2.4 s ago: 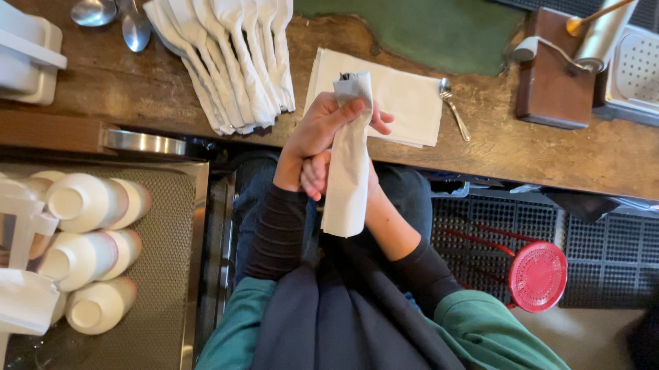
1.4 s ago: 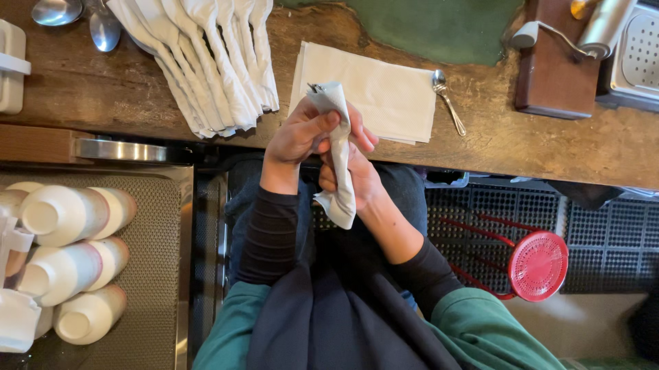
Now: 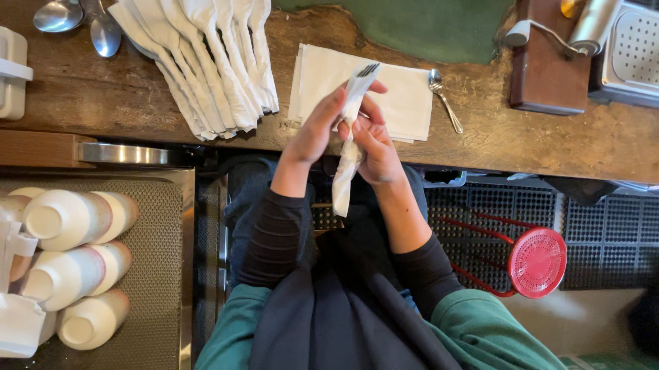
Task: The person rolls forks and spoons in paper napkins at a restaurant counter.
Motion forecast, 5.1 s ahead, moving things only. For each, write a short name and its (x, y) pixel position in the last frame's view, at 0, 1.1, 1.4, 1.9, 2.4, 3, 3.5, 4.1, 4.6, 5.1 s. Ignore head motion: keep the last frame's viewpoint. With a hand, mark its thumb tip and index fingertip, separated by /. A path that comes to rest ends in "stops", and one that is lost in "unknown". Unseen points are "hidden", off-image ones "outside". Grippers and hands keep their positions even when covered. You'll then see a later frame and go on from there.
napkin-wrapped cutlery roll: (350, 139) (336, 125) (338, 119) (340, 111) (327, 130) (312, 129) (322, 133) (327, 129) (326, 121) (332, 130)
left hand: (340, 92)/(380, 91) (313, 71)/(357, 85) (321, 77)/(355, 75) (348, 82)/(337, 69) (332, 79)/(326, 75) (308, 78)/(310, 85) (311, 81)/(333, 69) (328, 90)/(350, 70) (324, 75)/(328, 65) (309, 74)/(337, 49)
right hand: (358, 122)/(349, 132) (338, 126)/(324, 112) (331, 126)/(340, 126) (337, 120)/(347, 124) (322, 135)/(326, 137) (329, 131)/(331, 134) (323, 137)/(314, 137) (321, 143)/(320, 133) (321, 135)/(334, 134) (328, 147)/(318, 123)

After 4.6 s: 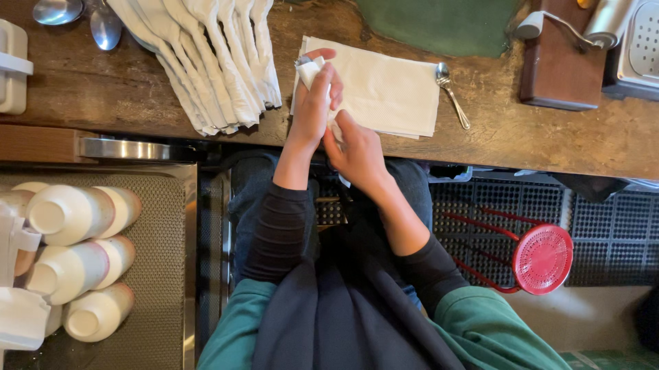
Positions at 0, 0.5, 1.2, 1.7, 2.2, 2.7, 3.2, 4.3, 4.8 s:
napkin-wrapped cutlery roll: (329, 115) (336, 124) (332, 131) (329, 127) (323, 129) (324, 116) (335, 110) (342, 91) (328, 89)
left hand: (328, 67)/(332, 56) (314, 66)/(343, 40) (319, 75)/(361, 65) (324, 75)/(354, 55) (320, 75)/(351, 61) (317, 66)/(320, 43) (325, 83)/(333, 40) (342, 87)/(356, 67) (326, 80)/(335, 62)
right hand: (324, 130)/(337, 128) (332, 142)/(322, 117) (335, 128)/(337, 145) (339, 125)/(329, 143) (330, 143)/(313, 133) (321, 136)/(332, 127) (340, 134)/(330, 130) (336, 122)/(333, 105) (332, 127)/(342, 125)

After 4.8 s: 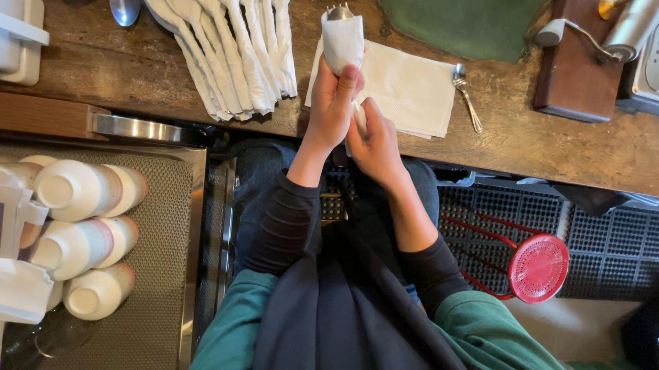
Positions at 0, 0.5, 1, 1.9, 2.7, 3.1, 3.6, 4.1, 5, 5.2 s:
napkin-wrapped cutlery roll: (349, 80) (346, 69) (330, 77) (300, 72) (309, 63) (293, 61) (292, 62) (325, 61) (331, 47) (332, 47)
left hand: (351, 71)/(359, 53) (350, 68)/(340, 30) (322, 52)/(334, 21) (291, 50)/(296, 53) (303, 47)/(313, 28) (280, 47)/(288, 19) (277, 47)/(287, 20) (320, 53)/(334, 27) (332, 53)/(342, 27) (332, 53)/(340, 25)
right hand: (349, 119)/(360, 118) (342, 127)/(357, 109) (351, 127)/(344, 128) (339, 124)/(336, 122) (333, 140)/(334, 125) (325, 143)/(326, 134) (333, 128)/(336, 124) (352, 130)/(333, 118) (339, 117)/(335, 106) (339, 115)/(337, 103)

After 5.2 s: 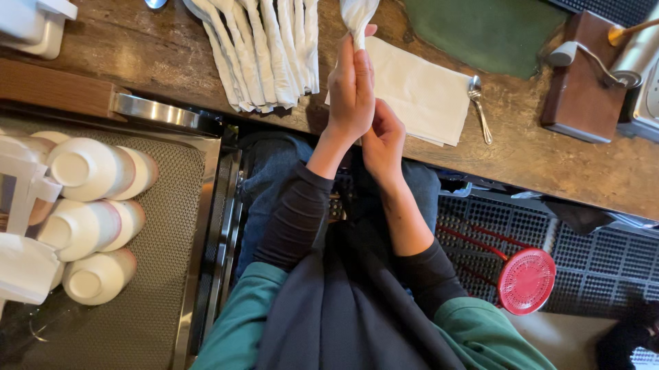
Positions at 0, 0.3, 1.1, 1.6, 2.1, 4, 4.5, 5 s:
napkin-wrapped cutlery roll: (359, 47) (350, 42) (315, 18) (309, 11) (312, 3) outside stops
left hand: (361, 52)/(370, 26) (348, 45)/(357, 19) (312, 45)/(305, 21) (315, 46)/(311, 42) (329, 58)/(321, 42) (435, 90)/(417, 73) (417, 92)/(408, 63) (407, 102)/(402, 79)
right hand: (357, 115)/(356, 102) (353, 111)/(347, 98) (316, 45)/(319, 56) (315, 47)/(332, 73) (322, 60)/(322, 63) unknown

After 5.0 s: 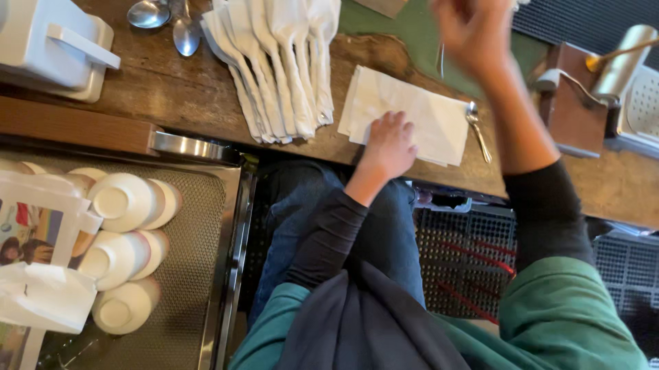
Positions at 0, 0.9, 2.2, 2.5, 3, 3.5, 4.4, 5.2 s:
left hand: (414, 147)/(407, 128) (386, 149)/(381, 123) (381, 134)/(383, 115) (385, 126)/(391, 118) (392, 111)/(387, 109) (386, 117)/(386, 104) (381, 113)/(363, 96) (396, 97)/(391, 62)

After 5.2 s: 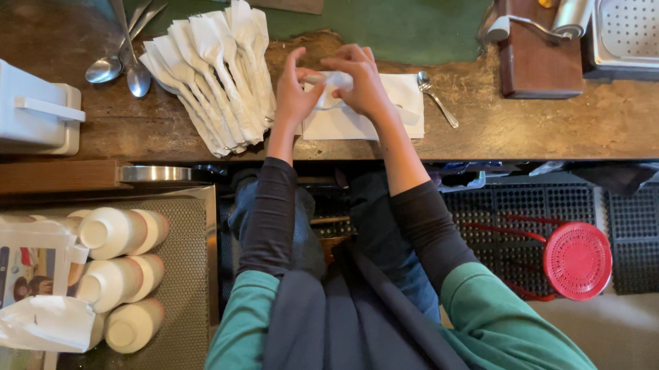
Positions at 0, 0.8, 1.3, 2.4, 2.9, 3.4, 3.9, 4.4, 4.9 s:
metal fork and spoon pair: (350, 95) (343, 104) (347, 109) (332, 93) (329, 99) (313, 122) (330, 127) (324, 112) (330, 116)
white paper napkin: (360, 100) (359, 108) (362, 115) (340, 99) (334, 107) (321, 137) (332, 139) (329, 120) (335, 121)
left hand: (321, 83)/(304, 52) (317, 96)/(293, 55) (310, 94)/(301, 74) (323, 83)/(301, 73) (321, 81)/(320, 80) (308, 110)/(311, 101) (320, 114)/(325, 107) (317, 99)/(320, 90) (318, 101)/(327, 95)
right hand: (335, 97)/(326, 67) (335, 108)/(330, 107) (337, 129)/(335, 116) (326, 98)/(339, 99) (325, 113)/(333, 111) (324, 127)/(309, 180) (342, 121)/(330, 137) (320, 120)/(318, 122) (325, 121)/(318, 120)

